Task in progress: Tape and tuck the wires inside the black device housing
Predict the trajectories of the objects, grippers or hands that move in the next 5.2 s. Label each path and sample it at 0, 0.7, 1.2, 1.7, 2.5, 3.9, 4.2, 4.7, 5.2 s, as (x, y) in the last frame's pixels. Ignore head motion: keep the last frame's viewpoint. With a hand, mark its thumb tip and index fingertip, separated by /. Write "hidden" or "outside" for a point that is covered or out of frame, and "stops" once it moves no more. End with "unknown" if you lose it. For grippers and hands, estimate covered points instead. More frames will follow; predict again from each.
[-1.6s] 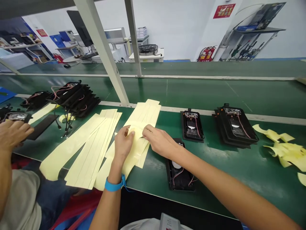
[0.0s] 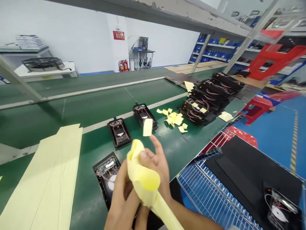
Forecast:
yellow backing paper: (143, 179) (153, 179) (182, 157) (180, 120) (179, 125) stops
short yellow tape strip: (148, 127) (165, 131) (191, 119) (187, 97) hidden (118, 207) (121, 201) (133, 173) (119, 191)
right hand: (141, 152)/(148, 137) (165, 157)/(171, 143) (176, 149)/(194, 129) (180, 116)/(185, 107) unknown

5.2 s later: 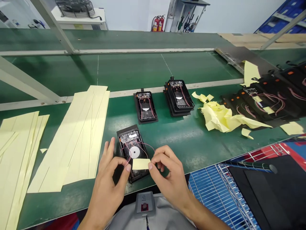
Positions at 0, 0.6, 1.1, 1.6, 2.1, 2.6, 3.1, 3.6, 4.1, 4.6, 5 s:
short yellow tape strip: (141, 164) (136, 161) (139, 158) (139, 159) (137, 163) (137, 163) (137, 165) (137, 163) (137, 165) (141, 159) (139, 165)
right hand: (151, 163)/(151, 169) (146, 163)/(147, 166) (149, 156)/(151, 163) (148, 155)/(151, 162) (145, 160)/(147, 166) (146, 160)/(148, 165) (147, 163)/(149, 167) (147, 164)/(148, 164) (147, 165)/(148, 167) (148, 162)/(151, 165) (147, 166)/(149, 167)

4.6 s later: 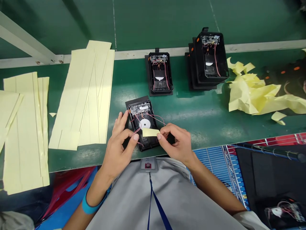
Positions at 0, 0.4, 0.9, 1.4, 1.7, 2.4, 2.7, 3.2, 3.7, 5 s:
short yellow tape strip: (151, 132) (148, 137) stops
left hand: (137, 135)/(136, 142) (138, 135)/(136, 142) (138, 135)/(136, 142) (138, 135)/(136, 142) (138, 135)/(136, 142) (138, 135)/(136, 142) (138, 135)/(136, 142) (138, 135)/(136, 142) (138, 135)/(136, 142) (138, 135)/(136, 129)

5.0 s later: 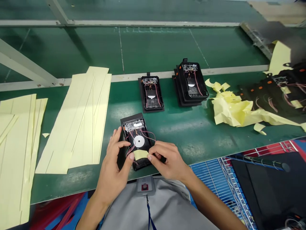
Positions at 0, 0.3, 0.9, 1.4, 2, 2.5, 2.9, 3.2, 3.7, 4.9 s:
short yellow tape strip: (141, 154) (141, 153) (141, 152) (140, 151) (140, 152) (140, 153) (140, 153) (141, 154) (145, 153) (145, 148)
left hand: (132, 153)/(130, 146) (134, 154)/(135, 138) (135, 154)/(133, 132) (137, 154)/(137, 131) (136, 158)/(136, 132) (137, 155)/(136, 130) (138, 153)/(137, 129) (141, 150)/(136, 129) (143, 152)/(137, 128) (143, 160)/(150, 147)
right hand: (151, 155)/(151, 158) (151, 154)/(151, 157) (151, 152)/(151, 156) (150, 151)/(150, 155) (150, 152)/(151, 157) (150, 153)/(152, 159) (149, 153)/(152, 159) (151, 153)/(154, 159) (156, 155)/(155, 143) (155, 152)/(156, 140)

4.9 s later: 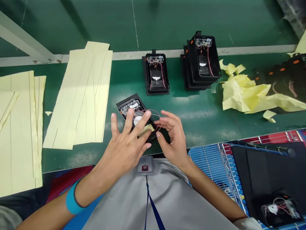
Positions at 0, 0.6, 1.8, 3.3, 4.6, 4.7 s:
left hand: (145, 141)/(152, 128) (146, 140)/(153, 127) (148, 138)/(151, 123) (147, 141)/(150, 125) (142, 142)/(129, 115) (142, 140)/(130, 113)
right hand: (158, 133)/(160, 120) (157, 134)/(164, 119) (156, 135)/(163, 120) (156, 136)/(161, 121) (156, 130)/(160, 113) (158, 129)/(162, 114)

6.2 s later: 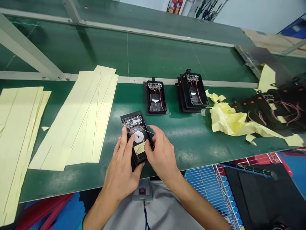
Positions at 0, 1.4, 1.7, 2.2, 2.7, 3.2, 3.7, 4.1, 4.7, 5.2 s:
long yellow tape sheet: (69, 119) (69, 119) (69, 119) (71, 117) (68, 128) (77, 130) (80, 130) (88, 125) (87, 125) (77, 121)
short yellow tape strip: hidden hidden hidden hidden hidden hidden (88, 166) (89, 170) (90, 189) (133, 166)
left hand: (139, 158)/(134, 134) (135, 161)/(131, 133) (56, 151)/(56, 141) (56, 150)/(40, 146) (55, 150)/(52, 134) (81, 153)/(85, 146) (83, 155)/(86, 147) (86, 154)/(85, 143) (82, 147)/(81, 137) (104, 164)/(107, 160)
right hand: (151, 140)/(150, 127) (145, 161)/(142, 155) (147, 165)/(139, 161) (72, 178)/(61, 163) (72, 171)/(68, 155) (97, 163)/(88, 158) (97, 162)/(91, 160) (98, 162)/(93, 166) (111, 195)/(99, 200) (143, 158)/(146, 164)

